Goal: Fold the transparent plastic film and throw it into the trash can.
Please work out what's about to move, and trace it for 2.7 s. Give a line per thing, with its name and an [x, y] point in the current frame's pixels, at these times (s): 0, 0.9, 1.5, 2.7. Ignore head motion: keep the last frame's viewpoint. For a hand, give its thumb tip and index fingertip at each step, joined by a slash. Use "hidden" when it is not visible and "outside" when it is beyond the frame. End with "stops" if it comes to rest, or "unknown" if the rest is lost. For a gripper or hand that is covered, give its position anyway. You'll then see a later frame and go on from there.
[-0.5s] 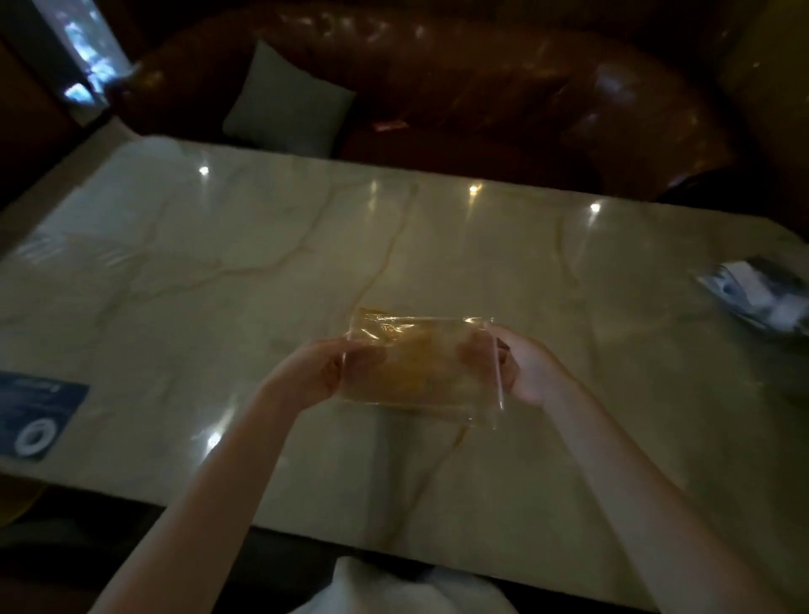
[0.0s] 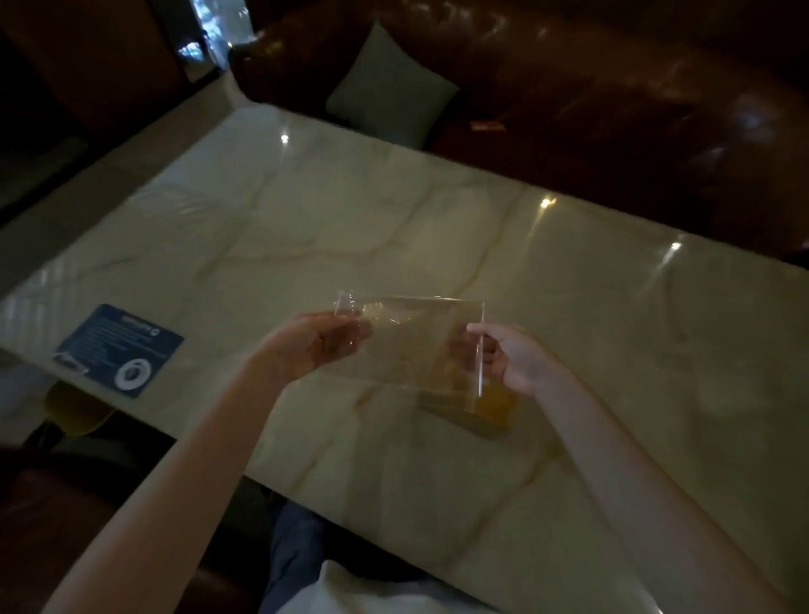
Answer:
transparent plastic film: [408, 351] [4, 271] [6, 342] [123, 392]
left hand: [351, 323]/[361, 320] outside outside [97, 409]/[93, 406]
right hand: [466, 332]/[462, 334] [54, 239]/[47, 239] [35, 306]/[44, 307] [143, 371]/[150, 374]

